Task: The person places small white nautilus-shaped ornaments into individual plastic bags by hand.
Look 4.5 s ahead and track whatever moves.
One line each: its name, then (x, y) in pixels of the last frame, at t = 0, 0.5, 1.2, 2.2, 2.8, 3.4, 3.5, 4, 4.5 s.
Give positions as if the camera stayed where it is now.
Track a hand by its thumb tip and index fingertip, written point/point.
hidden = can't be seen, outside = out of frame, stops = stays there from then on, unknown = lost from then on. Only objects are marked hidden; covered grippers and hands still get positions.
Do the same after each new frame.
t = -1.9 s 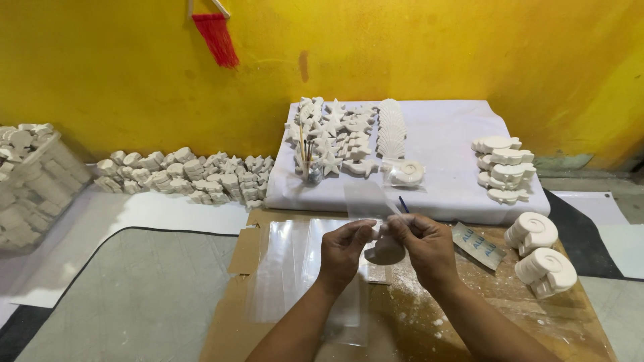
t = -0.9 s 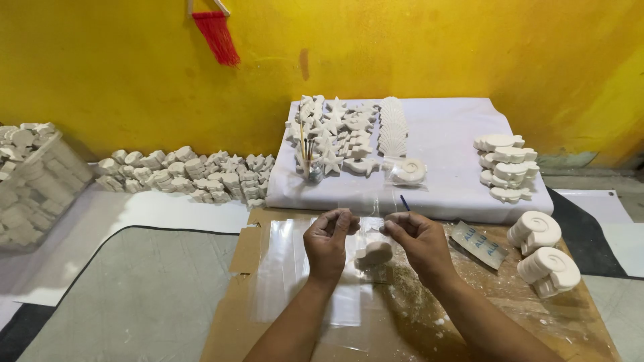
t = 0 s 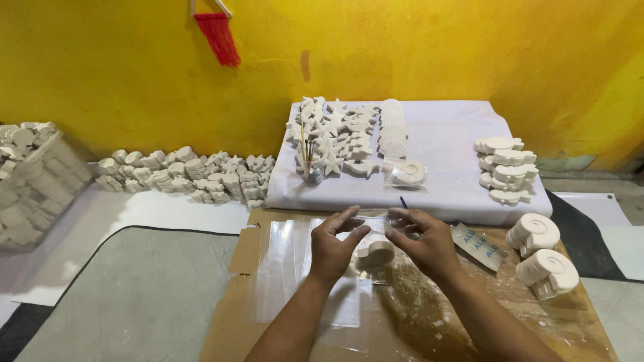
left hand: (370, 229)/(359, 208) (365, 229)/(361, 214) (367, 229)/(365, 226) (366, 225)/(368, 225) (355, 220)/(349, 210) (371, 238)/(361, 219) (370, 241)/(360, 221) (364, 237)/(360, 222) (365, 235)/(361, 229)
right hand: (383, 233)/(387, 211) (396, 232)/(395, 214) (389, 236)/(390, 215) (389, 233)/(386, 228) (393, 228)/(391, 216) (389, 242)/(390, 223) (389, 244)/(390, 223) (386, 241)/(389, 221) (387, 235)/(389, 225)

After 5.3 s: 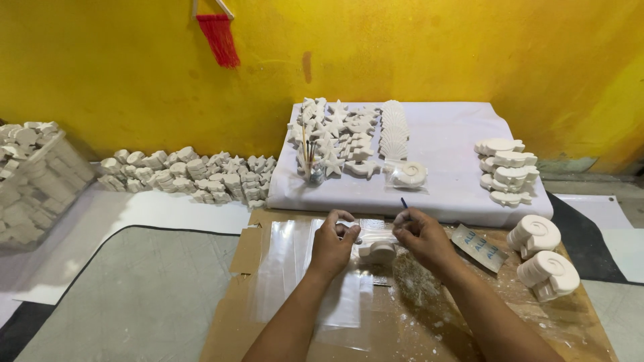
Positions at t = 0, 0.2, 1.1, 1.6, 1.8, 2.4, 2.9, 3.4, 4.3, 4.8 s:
white nautilus ornament in a clear plastic bag: (378, 250) (377, 251) (374, 249) (373, 247) (373, 246) (373, 247) (375, 251) (383, 249) (446, 180) (443, 181)
left hand: (356, 228)/(354, 221) (360, 226)/(361, 223) (359, 234)/(356, 235) (363, 228)/(357, 237) (376, 263)/(377, 230) (372, 257)/(370, 243) (378, 246)/(372, 240) (365, 229)/(366, 237) (363, 229)/(363, 232) (361, 229)/(361, 232)
right hand: (397, 232)/(394, 223) (399, 235)/(387, 232) (385, 244)/(383, 242) (377, 259)/(380, 247) (381, 259)/(383, 250) (380, 256)/(380, 235) (382, 247)/(380, 242) (382, 241)/(383, 239) (455, 166)/(464, 178) (455, 172)/(469, 178)

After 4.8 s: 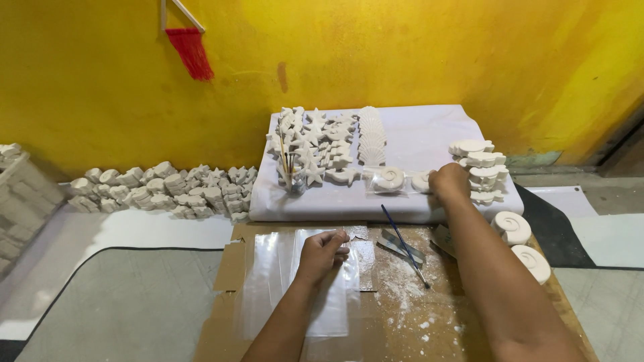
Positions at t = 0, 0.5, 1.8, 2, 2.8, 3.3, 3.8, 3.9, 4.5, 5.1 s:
white nautilus ornament: (512, 226) (512, 226) (512, 226) (512, 226) (512, 226) (499, 218) (461, 197) (421, 206) (397, 203) (390, 207)
clear plastic bag: (337, 282) (335, 275) (352, 262) (352, 263) (364, 256) (359, 254) (358, 257) (361, 257) (363, 254) (370, 255)
left hand: (345, 235)/(345, 238) (332, 235)/(328, 231) (344, 242)/(333, 218) (341, 236)/(343, 233) (362, 260)/(360, 259) (356, 255)/(354, 255) (358, 249)/(357, 250) (363, 254)/(359, 251) (362, 251)/(360, 237) (366, 252)/(362, 232)
right hand: (432, 172)/(445, 177) (422, 180)/(429, 179) (366, 234)/(367, 241) (364, 232)/(365, 241) (379, 219)/(387, 237) (487, 225)/(510, 229) (451, 198)/(459, 188) (417, 198)/(415, 189) (402, 194)/(402, 188) (389, 210)/(395, 189)

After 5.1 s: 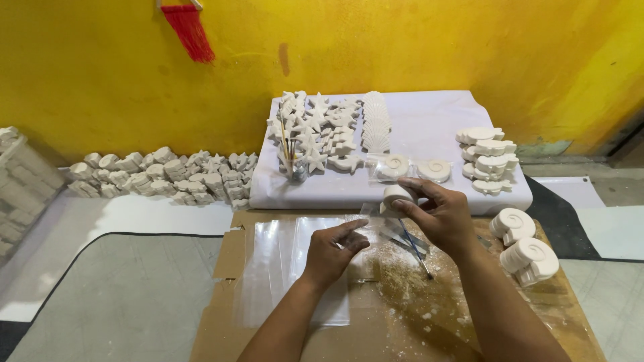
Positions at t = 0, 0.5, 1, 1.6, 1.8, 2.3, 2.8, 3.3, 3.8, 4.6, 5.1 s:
white nautilus ornament: (396, 199) (382, 222) (376, 239) (361, 232) (362, 231) (363, 232) (361, 234) (364, 237) (369, 242) (360, 237) (353, 231)
clear plastic bag: (373, 247) (366, 263) (366, 266) (353, 266) (352, 267) (363, 262) (364, 262) (366, 260) (369, 258) (363, 238) (358, 218)
left hand: (369, 244)/(366, 223) (366, 229)/(379, 233) (360, 226)/(375, 236) (340, 215)/(360, 215) (340, 216)/(358, 214) (360, 227)/(360, 215) (368, 238)/(355, 208) (372, 241)/(365, 225) (376, 247)/(370, 237) (360, 225)/(358, 229) (330, 207)/(348, 205)
right hand: (395, 201)/(401, 179) (379, 218)/(383, 200) (372, 233)/(373, 221) (374, 233)/(374, 219) (376, 227)/(378, 223) (378, 214)/(382, 214) (366, 219)/(368, 218) (376, 207)/(376, 216) (377, 218)/(377, 224) (367, 225)/(377, 208) (355, 229)/(359, 224)

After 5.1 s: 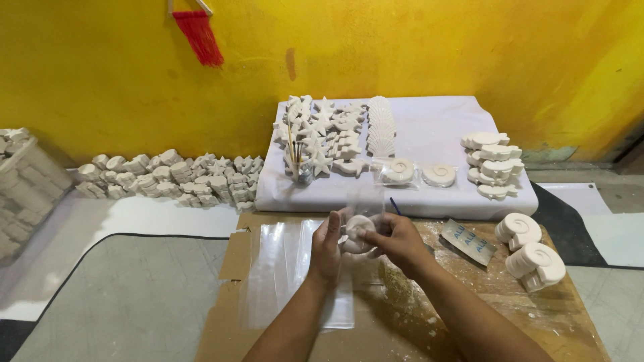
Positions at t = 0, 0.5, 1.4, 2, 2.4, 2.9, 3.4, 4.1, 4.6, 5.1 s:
white nautilus ornament: (358, 234) (375, 218) (385, 237) (395, 249) (392, 249) (385, 233) (368, 232) (383, 250) (368, 233) (381, 244)
clear plastic bag: (362, 221) (380, 204) (390, 228) (401, 231) (402, 232) (395, 220) (382, 221) (393, 226) (383, 207) (390, 210)
left hand: (336, 211)/(352, 208) (380, 244)/(380, 235) (388, 256)/(384, 242) (395, 267)/(392, 253) (390, 267)/(363, 266) (386, 256)/(378, 242) (382, 248)/(376, 247) (387, 262)/(381, 239) (373, 234)/(369, 226) (368, 229)/(373, 227)
right hand: (359, 233)/(363, 228) (372, 213)/(377, 208) (385, 219)/(396, 227) (403, 202)/(400, 212) (394, 254)/(396, 220) (389, 231)/(398, 202) (374, 228)/(384, 209) (398, 204)/(406, 205) (381, 225)/(409, 183) (378, 212)/(385, 212)

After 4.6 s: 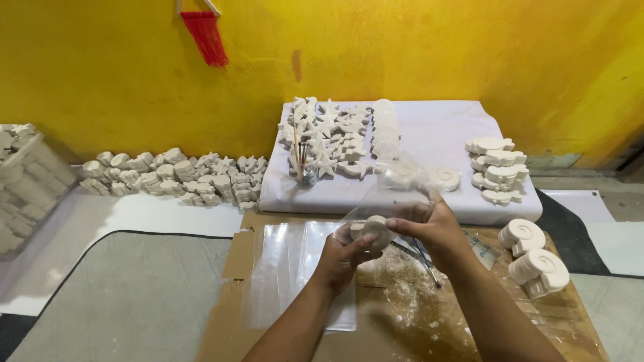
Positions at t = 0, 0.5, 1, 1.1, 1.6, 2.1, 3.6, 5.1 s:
white nautilus ornament: (372, 233) (385, 244) (374, 253) (380, 257) (366, 247) (354, 237) (359, 239) (364, 245)
clear plastic bag: (387, 208) (394, 211) (385, 220) (387, 221) (363, 213) (346, 213) (356, 210) (366, 220)
left hand: (377, 235)/(372, 227) (372, 230)/(377, 228) (357, 224)/(368, 228) (366, 226)/(374, 229) (359, 220)/(366, 225) (336, 214)/(344, 214) (349, 215)/(354, 214) (344, 216)/(345, 210)
right hand: (386, 226)/(413, 184) (383, 213)/(389, 213) (408, 197)/(402, 204) (405, 197)/(400, 204) (381, 224)/(387, 199) (370, 258)/(373, 264) (361, 240)/(363, 229) (378, 229)/(380, 219)

